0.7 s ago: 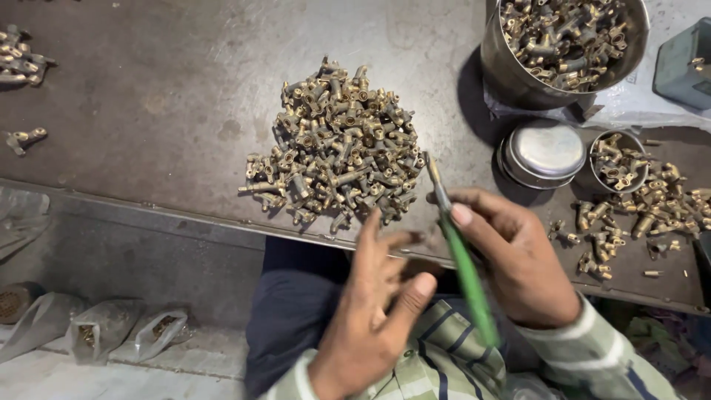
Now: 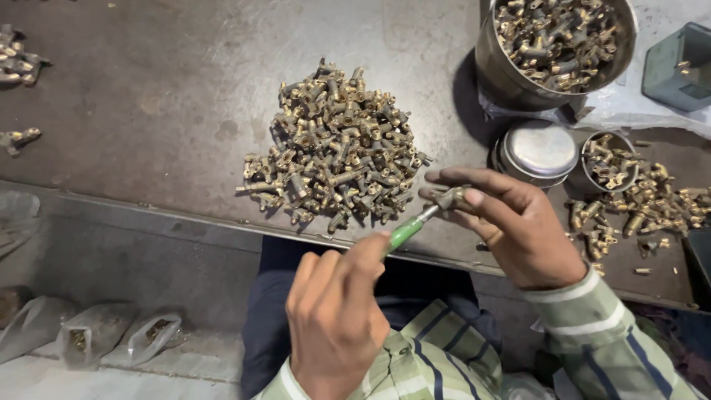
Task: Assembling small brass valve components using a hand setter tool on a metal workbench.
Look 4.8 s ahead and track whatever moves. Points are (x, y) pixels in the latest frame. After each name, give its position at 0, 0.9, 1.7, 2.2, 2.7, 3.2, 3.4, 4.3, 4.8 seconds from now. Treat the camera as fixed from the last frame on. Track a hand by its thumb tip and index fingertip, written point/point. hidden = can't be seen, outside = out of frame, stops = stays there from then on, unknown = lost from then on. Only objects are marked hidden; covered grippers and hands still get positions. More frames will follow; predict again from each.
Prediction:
green-handled setter tool: (400, 236) (398, 266) (396, 251) (381, 256) (387, 260) (374, 263) (370, 253) (357, 238) (336, 239)
brass valve body: (450, 199) (448, 206) (454, 196) (445, 206) (462, 210) (444, 217) (516, 131) hidden hidden
large steel pot of brass parts: (557, 49) (557, 49) (557, 49) (557, 49) (557, 49) (557, 49) (557, 49) (563, 25) (565, 26)
left hand: (366, 262)/(368, 230) (377, 279)/(370, 254) (384, 265)/(372, 232) (367, 267)/(358, 235) (375, 266)/(356, 224) (360, 274)/(340, 230) (362, 263)/(335, 225) (346, 258)/(323, 223) (326, 258)/(298, 225)
right hand: (479, 189)/(454, 176) (462, 208)/(449, 198) (481, 184)/(460, 176) (462, 202)/(447, 200) (485, 210)/(461, 197) (458, 216)/(445, 204) (539, 133)/(528, 119) (550, 84)/(569, 77) (523, 71)/(538, 81)

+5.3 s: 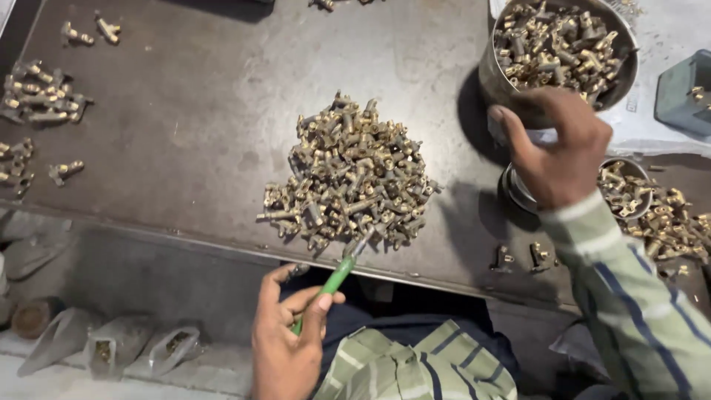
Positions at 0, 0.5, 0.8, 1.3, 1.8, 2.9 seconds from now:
green-handled setter tool: (336, 279) (346, 290) (374, 288) (375, 295) (363, 309) (497, 332)
brass valve body: hidden (405, 237) (429, 237) (408, 255) hidden hidden
left hand: (325, 296)/(301, 268) (333, 303)/(312, 277) (361, 304)/(345, 269) (369, 318)/(362, 271) (349, 321)/(332, 295) (367, 296)/(415, 246)
right hand: (499, 110)/(515, 100) (422, 244)/(420, 227) (433, 245)/(431, 232) (426, 270)/(418, 253) (434, 246)/(422, 230) (471, 296)/(446, 268)

